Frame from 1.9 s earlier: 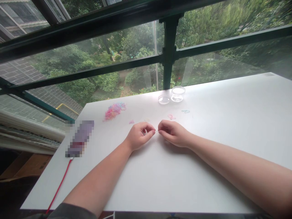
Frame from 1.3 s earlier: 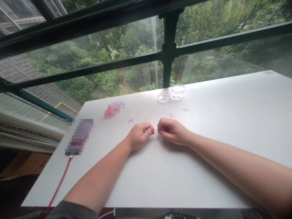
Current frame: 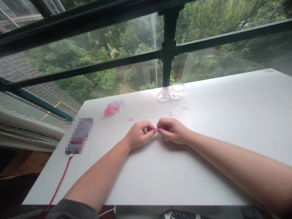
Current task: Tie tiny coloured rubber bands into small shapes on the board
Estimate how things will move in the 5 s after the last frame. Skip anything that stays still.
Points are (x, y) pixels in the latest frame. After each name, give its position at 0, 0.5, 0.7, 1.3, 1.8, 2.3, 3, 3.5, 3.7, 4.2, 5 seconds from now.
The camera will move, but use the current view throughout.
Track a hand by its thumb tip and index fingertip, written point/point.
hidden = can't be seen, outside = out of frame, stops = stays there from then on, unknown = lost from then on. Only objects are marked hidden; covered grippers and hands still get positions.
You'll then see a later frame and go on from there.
tiny blue rubber band: (156, 130) (157, 129) (156, 131) (156, 129) (156, 125) (153, 129) (154, 131) (157, 124) (155, 128) (192, 107) (189, 107)
left hand: (155, 132)/(155, 133) (155, 132)/(154, 133) (155, 132)/(154, 133) (152, 134)/(150, 136) (150, 133)/(145, 134) (150, 133)/(146, 134) (151, 134)/(148, 135) (149, 132)/(146, 134) (151, 132)/(148, 134) (153, 130)/(152, 133) (153, 130)/(151, 133)
right hand: (160, 131)/(161, 132) (161, 128)/(161, 128) (159, 134)/(159, 133) (160, 129)/(162, 131) (163, 119)/(165, 122) (159, 130)/(158, 129) (160, 131)/(159, 132) (166, 119)/(167, 121) (162, 128)/(162, 129) (194, 108)/(192, 109) (193, 109)/(191, 107)

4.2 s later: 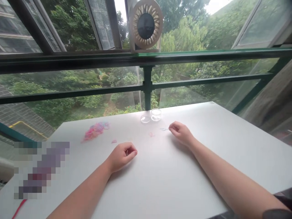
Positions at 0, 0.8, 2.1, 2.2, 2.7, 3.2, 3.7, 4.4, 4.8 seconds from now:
tiny pink rubber band: hidden hidden hidden hidden hidden hidden (102, 126) (140, 146) (144, 149)
left hand: (136, 152)/(135, 156) (136, 152)/(135, 156) (94, 134)/(95, 136) (93, 134)/(94, 134) (107, 129)/(108, 127) (106, 130)/(106, 130) (103, 126)/(103, 127) (140, 146)/(139, 145) (144, 152)/(141, 151)
right hand: (170, 129)/(169, 130) (170, 130)/(168, 129) (134, 169)/(137, 170) (134, 168)/(137, 169) (132, 166)/(136, 167) (131, 165)/(135, 167) (131, 164)/(136, 166) (144, 158)/(145, 158) (146, 152)/(145, 150)

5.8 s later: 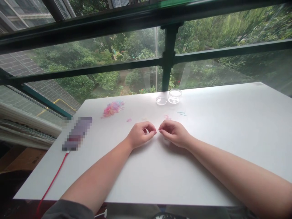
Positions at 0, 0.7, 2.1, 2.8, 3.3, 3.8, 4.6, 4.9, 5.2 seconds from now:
left hand: (156, 132)/(155, 133) (155, 134)/(155, 135) (156, 134)/(154, 135) (156, 135)/(155, 136) (155, 134)/(154, 134) (155, 134)/(154, 134) (152, 138)/(150, 137) (146, 132)/(143, 132) (144, 131)/(141, 131)
right hand: (161, 132)/(161, 133) (164, 128)/(165, 130) (166, 124)/(168, 126) (162, 133)/(162, 135) (162, 134)/(163, 135) (162, 134)/(163, 135) (165, 136)/(167, 135) (168, 129)/(171, 129) (168, 127)/(171, 128)

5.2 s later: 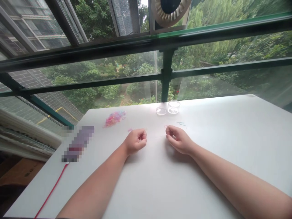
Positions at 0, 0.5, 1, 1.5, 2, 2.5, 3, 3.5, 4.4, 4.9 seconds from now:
tiny pink rubber band: (156, 136) (162, 141) (167, 133) (170, 129) (166, 126) (167, 126) (169, 124) (170, 126) (167, 126) (169, 129)
left hand: (145, 141)/(142, 141) (149, 145)/(147, 145) (154, 145)/(151, 146) stops
right hand: (168, 137)/(171, 138) (166, 143)/(168, 144) (170, 135)/(169, 138) (173, 129)/(172, 128) (167, 127)/(166, 124) (168, 126)/(167, 127) (170, 123)/(169, 125) (176, 124)/(169, 120) (170, 128)/(167, 124) (175, 128)/(173, 127)

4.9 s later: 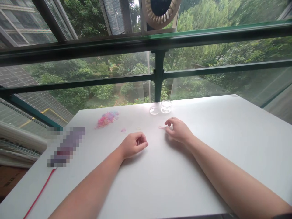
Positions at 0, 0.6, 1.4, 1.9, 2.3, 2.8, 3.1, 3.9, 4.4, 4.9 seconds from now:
tiny yellow rubber band: hidden hidden hidden (106, 121) (139, 127) (139, 127) (139, 128) (138, 130) stops
left hand: (146, 145)/(144, 145) (147, 144)/(144, 145) (147, 144)/(144, 145) (106, 120)/(110, 123) (138, 131)/(140, 128) (137, 129)/(139, 126) (139, 130)/(139, 128) (108, 122)/(110, 121) (106, 124)/(106, 123) (113, 121)/(114, 122)
right hand: (168, 127)/(165, 127) (167, 127)/(166, 130) (165, 127)/(164, 128) (159, 148)/(166, 149) (156, 148)/(164, 149) (156, 147)/(164, 149) (156, 148)/(164, 149) (156, 146)/(164, 148) (155, 144)/(160, 148) (156, 145)/(159, 148)

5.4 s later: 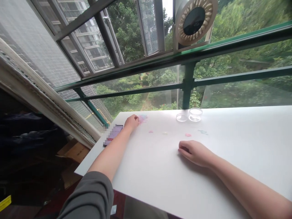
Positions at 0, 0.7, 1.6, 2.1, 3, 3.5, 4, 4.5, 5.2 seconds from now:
tiny pale rubber band: (138, 119) (145, 124) (140, 123) (180, 142) (178, 143) stops
left hand: (138, 120)/(139, 120) (145, 123)/(145, 124) (140, 124)/(141, 126) (179, 140)/(179, 141) (176, 141)/(176, 143) (176, 142)/(177, 143) (176, 142)/(177, 144) (177, 145)/(177, 144) (176, 144)/(174, 145)
right hand: (181, 150)/(185, 154) (181, 150)/(185, 153) (181, 149)/(185, 153) (179, 146)/(182, 145) (182, 148)/(182, 147) stops

